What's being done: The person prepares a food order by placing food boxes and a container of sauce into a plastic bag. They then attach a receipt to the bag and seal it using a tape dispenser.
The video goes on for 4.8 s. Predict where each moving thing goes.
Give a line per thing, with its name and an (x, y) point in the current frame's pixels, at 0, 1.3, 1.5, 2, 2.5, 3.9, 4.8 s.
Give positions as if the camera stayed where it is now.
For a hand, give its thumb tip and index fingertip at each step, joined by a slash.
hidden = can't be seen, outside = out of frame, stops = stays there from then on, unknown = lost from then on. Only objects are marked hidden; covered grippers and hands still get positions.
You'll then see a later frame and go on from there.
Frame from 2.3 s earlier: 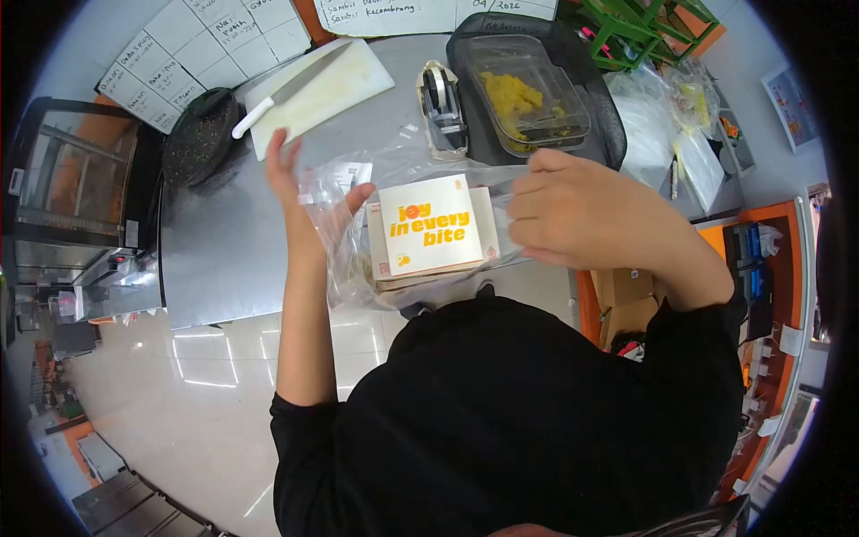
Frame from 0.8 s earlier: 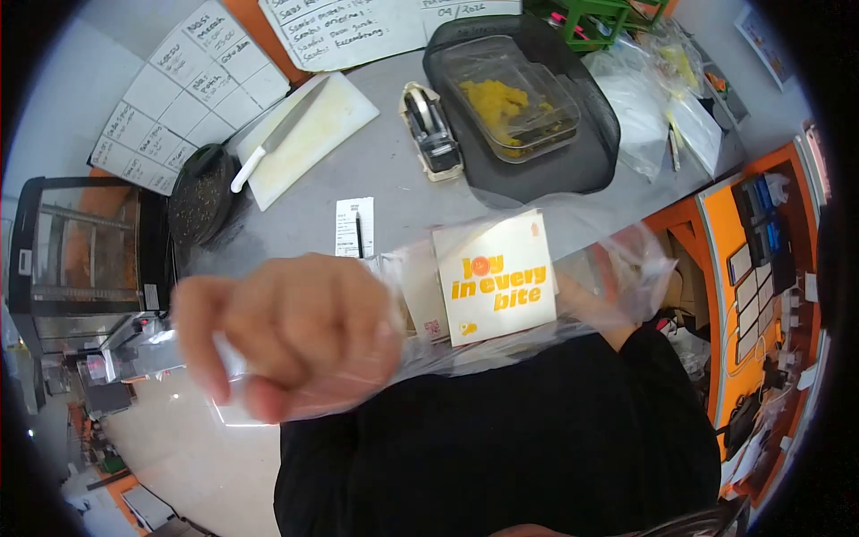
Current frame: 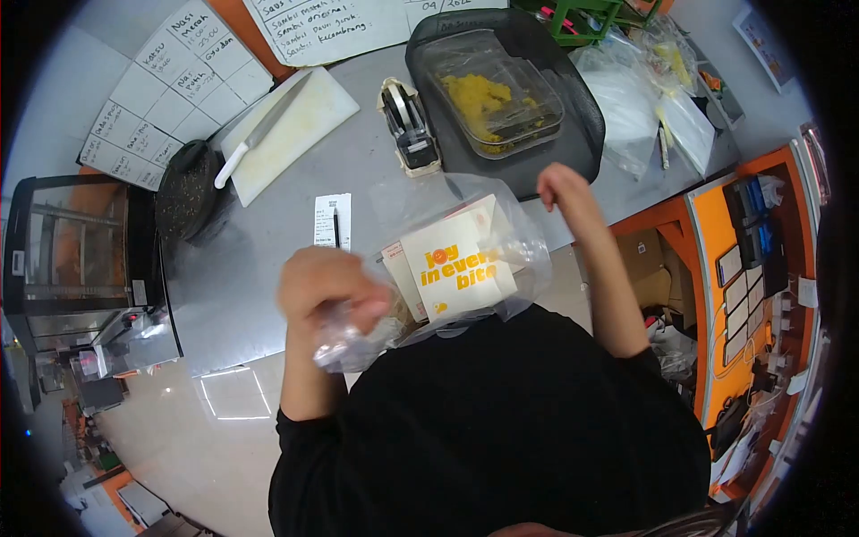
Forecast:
clear plastic bag with food boxes: (443, 266) (413, 269) (410, 259) (421, 263) (416, 279) (398, 230) (402, 245)
left hand: (400, 295)/(385, 289) (409, 236)/(444, 171) (369, 297)/(370, 196) (426, 229)/(435, 241) (303, 408)/(355, 366) (289, 170)/(329, 201) (401, 264)/(397, 230)
right hand: (543, 182)/(532, 191) (392, 277)/(380, 257) (389, 278)/(376, 268) (387, 231)/(335, 206) (456, 213)/(431, 232) (448, 287)/(436, 234) (620, 107)/(624, 102)

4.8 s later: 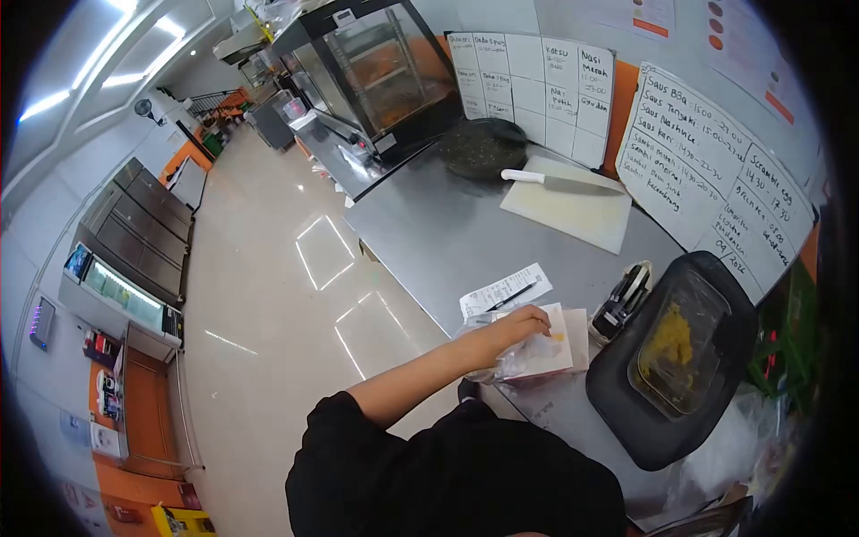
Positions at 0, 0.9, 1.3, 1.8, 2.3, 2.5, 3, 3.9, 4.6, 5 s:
clear plastic bag with food boxes: (537, 346) (540, 340) (545, 342) (525, 334) (523, 337) (523, 332) (523, 333) (533, 334) stops
small thin bag tie: hidden hidden hidden (534, 343) (538, 338) (538, 330) (530, 325) (536, 332) hidden hidden
left hand: (523, 352)/(546, 338) (536, 334)/(525, 330) (534, 334)/(530, 333) (531, 325)/(530, 328) (509, 339)/(532, 331) (507, 338)/(530, 332) (523, 324)/(541, 304) (517, 333)/(535, 320) (520, 323)/(536, 318) (538, 329)/(543, 324)

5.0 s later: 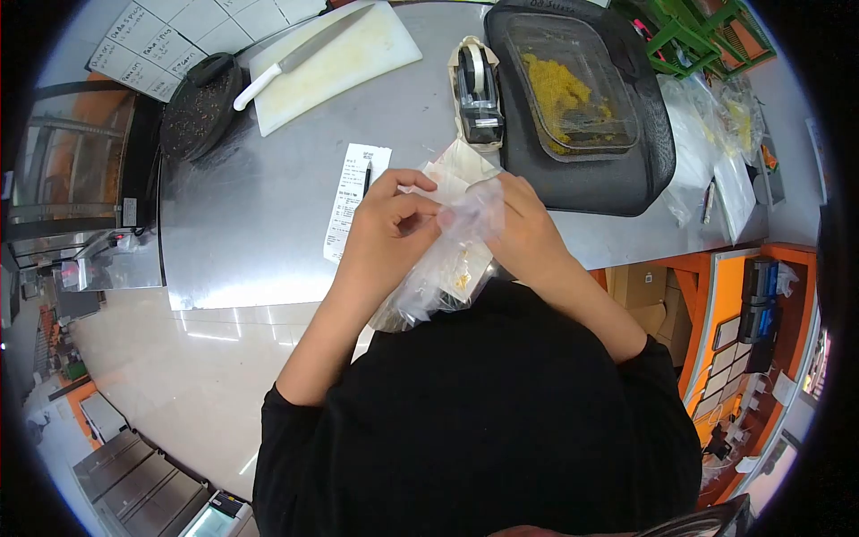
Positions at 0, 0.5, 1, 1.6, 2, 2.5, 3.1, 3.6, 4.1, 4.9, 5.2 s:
clear plastic bag with food boxes: (443, 239) (442, 239) (441, 236) (441, 230) (442, 235) (441, 233) (455, 229) (412, 254) (202, 259) (199, 226) (199, 226)
left hand: (443, 227)/(442, 215) (429, 255)/(435, 233) (439, 248)/(438, 229) (452, 235)/(441, 228) (439, 254)/(440, 253) (430, 252)/(418, 255) (428, 270)/(434, 268) (344, 317)/(356, 288) (110, 241)/(127, 236) (480, 176)/(498, 163) (471, 124)/(498, 140)
right hand: (474, 224)/(474, 212) (502, 228)/(496, 210) (492, 238)/(493, 224) (490, 230)/(499, 221) (498, 246)/(504, 232) (548, 226)/(550, 208) (504, 255)/(512, 241) (540, 210)/(546, 208) (433, 204)/(425, 197) (486, 100)/(499, 109) (498, 121)/(502, 133)

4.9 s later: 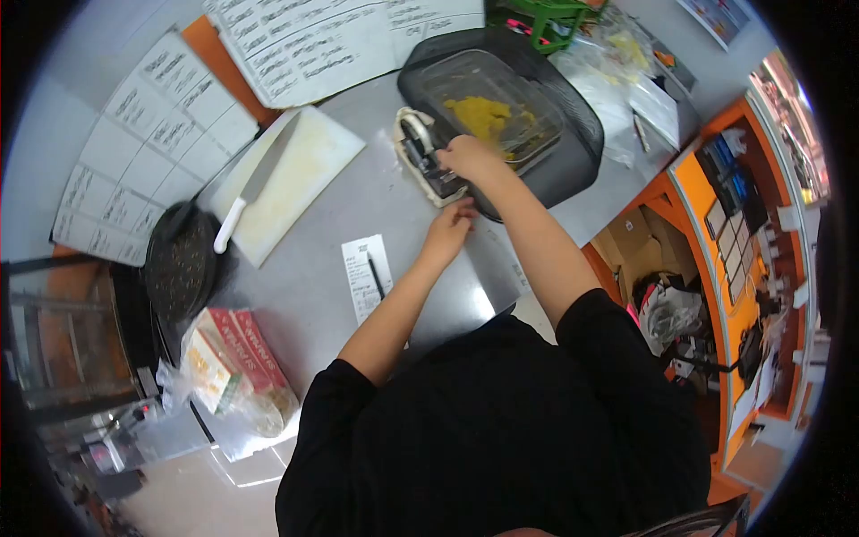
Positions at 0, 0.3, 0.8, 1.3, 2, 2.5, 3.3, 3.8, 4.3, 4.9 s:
white paper receipt: (368, 279) (368, 279) (368, 279) (368, 279) (368, 279) (374, 296) (217, 386) (242, 437) (241, 384) (255, 365)
black pen: (376, 277) (376, 277) (376, 277) (376, 277) (406, 298) (441, 302) (441, 302) (441, 302) (441, 302) hidden
strip of clear tape: hidden (451, 171) (460, 187) (429, 212) (319, 274) (276, 332) (215, 432) (231, 494) (218, 422) hidden
left hand: (464, 221)/(472, 204) (439, 182)/(463, 185) (458, 178)/(460, 189) (413, 204)/(424, 203) (295, 276)/(304, 268) (329, 280)/(327, 278) (213, 439)/(207, 451) (222, 502)/(220, 512) (212, 429)/(201, 436) (221, 407)/(202, 429)
right hand: (439, 157)/(451, 160) (463, 170)/(468, 178) (519, 264)/(526, 271) (500, 244)/(508, 249) (388, 258)/(395, 253) (396, 257)/(405, 252) (208, 364)/(214, 356) (225, 419)/(235, 408) (216, 357)/(225, 343) (219, 341)/(229, 336)

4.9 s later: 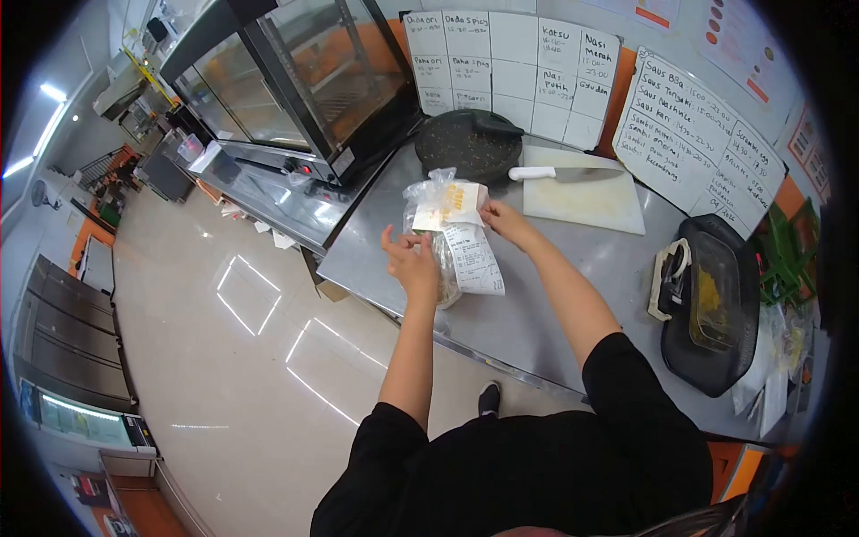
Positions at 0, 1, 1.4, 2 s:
clear plastic bag with food boxes: (443, 228) (444, 239) (674, 293) (793, 386)
white paper receipt: (470, 252) (483, 257) (728, 338) (794, 408)
left hand: (428, 237)/(392, 228) (408, 317)/(396, 307) (466, 324)/(460, 309) (607, 355)/(611, 339)
right hand: (477, 212)/(483, 219) (424, 194)/(430, 195) (736, 209)/(719, 226) unknown

